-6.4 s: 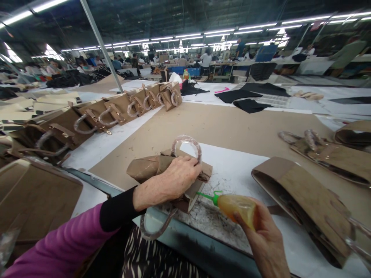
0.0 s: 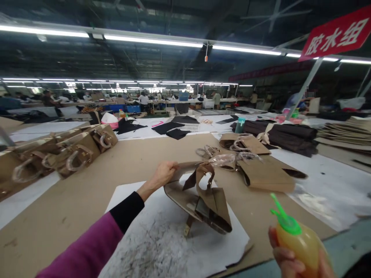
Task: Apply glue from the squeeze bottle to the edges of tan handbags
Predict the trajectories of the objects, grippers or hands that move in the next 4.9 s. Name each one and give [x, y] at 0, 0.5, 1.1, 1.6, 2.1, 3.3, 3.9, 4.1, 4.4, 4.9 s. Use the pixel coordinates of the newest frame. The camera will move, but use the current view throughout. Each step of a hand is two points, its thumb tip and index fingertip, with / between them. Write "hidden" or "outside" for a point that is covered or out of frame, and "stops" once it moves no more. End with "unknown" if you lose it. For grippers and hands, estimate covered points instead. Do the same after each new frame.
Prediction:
glue squeeze bottle with green nozzle: hidden hidden [212, 179] [168, 158] [168, 175] [185, 181] [207, 184] [206, 181] [203, 187] [203, 182]
tan handbag with wrapped handles: [198, 197] [125, 215] [139, 234] [131, 228] [135, 222] [121, 215] [125, 235] [126, 235] stops
left hand: [176, 167]/[177, 171] [140, 159]/[149, 164] [164, 192]/[177, 186] [139, 233]/[134, 239] [134, 217]/[121, 200] [123, 183]/[124, 186] [143, 190]/[144, 191] [144, 192]/[145, 192] [145, 192]/[148, 191] [145, 192]/[149, 193]

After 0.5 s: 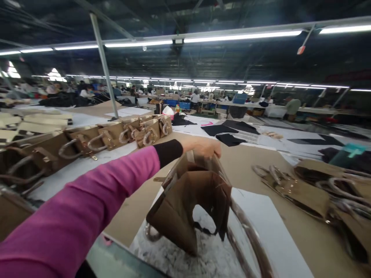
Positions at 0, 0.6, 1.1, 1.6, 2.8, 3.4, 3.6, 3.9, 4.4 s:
glue squeeze bottle with green nozzle: hidden [311, 222] [242, 168] [240, 186] [269, 205] [299, 224] [296, 219] [292, 224] [289, 216]
tan handbag with wrapped handles: [191, 202] [201, 228] [196, 218] [191, 211] [187, 200] [187, 218] stops
left hand: [208, 157]/[215, 165] [230, 201]/[245, 202] [202, 226]/[194, 227] [190, 206]/[179, 185] [189, 173]/[188, 175] [203, 187]/[203, 188] [204, 189]/[203, 189] [205, 190]/[206, 190] [204, 190]/[207, 192]

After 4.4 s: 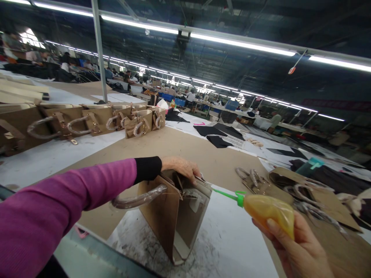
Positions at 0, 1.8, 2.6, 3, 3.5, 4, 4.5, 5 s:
glue squeeze bottle with green nozzle: [267, 214] [258, 223] [242, 253] [234, 267] [235, 245] [223, 226] [221, 236] [220, 238]
tan handbag with wrapped handles: [175, 212] [176, 214] [175, 211] [175, 209] [175, 195] [171, 210] [164, 222] [162, 224]
left hand: [193, 185]/[195, 188] [195, 187]/[196, 189] [195, 187]/[197, 190] [195, 187]/[196, 191] [191, 180]/[190, 183] [185, 190]/[187, 191] [179, 200]/[185, 199] [177, 204]/[182, 204]
right hand: [269, 217]/[270, 205] [257, 227]/[262, 214] [242, 257]/[247, 243] [235, 274]/[237, 255] [239, 245]/[237, 234] [222, 227]/[229, 215] [223, 235]/[225, 227] [221, 238]/[224, 229]

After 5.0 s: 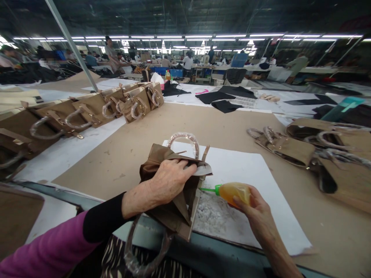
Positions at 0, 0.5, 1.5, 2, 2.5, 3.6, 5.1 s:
glue squeeze bottle with green nozzle: [234, 194] [235, 201] [237, 232] [236, 233] [241, 245] [246, 248] [230, 212]
tan handbag with wrapped handles: [173, 192] [171, 195] [168, 195] [168, 193] [167, 192] [166, 192] [174, 184]
left hand: [185, 173]/[191, 171] [183, 176]/[190, 173] [184, 174]/[189, 172] [184, 174]/[190, 171] [185, 174]/[190, 172] [183, 174]/[189, 172] [188, 163]/[190, 166]
right hand: [235, 195]/[237, 187] [237, 201]/[236, 193] [240, 233]/[236, 219] [239, 234]/[237, 220] [244, 244]/[240, 231] [248, 244]/[241, 235] [231, 216]/[233, 203]

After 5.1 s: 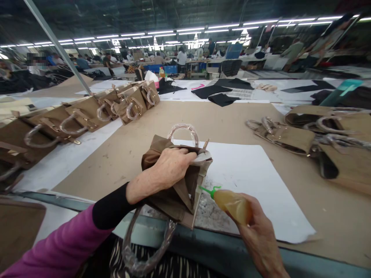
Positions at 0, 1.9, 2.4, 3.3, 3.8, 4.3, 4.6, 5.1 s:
glue squeeze bottle with green nozzle: [232, 205] hidden hidden [258, 145] [248, 144] [253, 147] [248, 143] [235, 143]
tan handbag with wrapped handles: [175, 181] [186, 168] [190, 168] [203, 181] [204, 184] [208, 183] [209, 182] [208, 180]

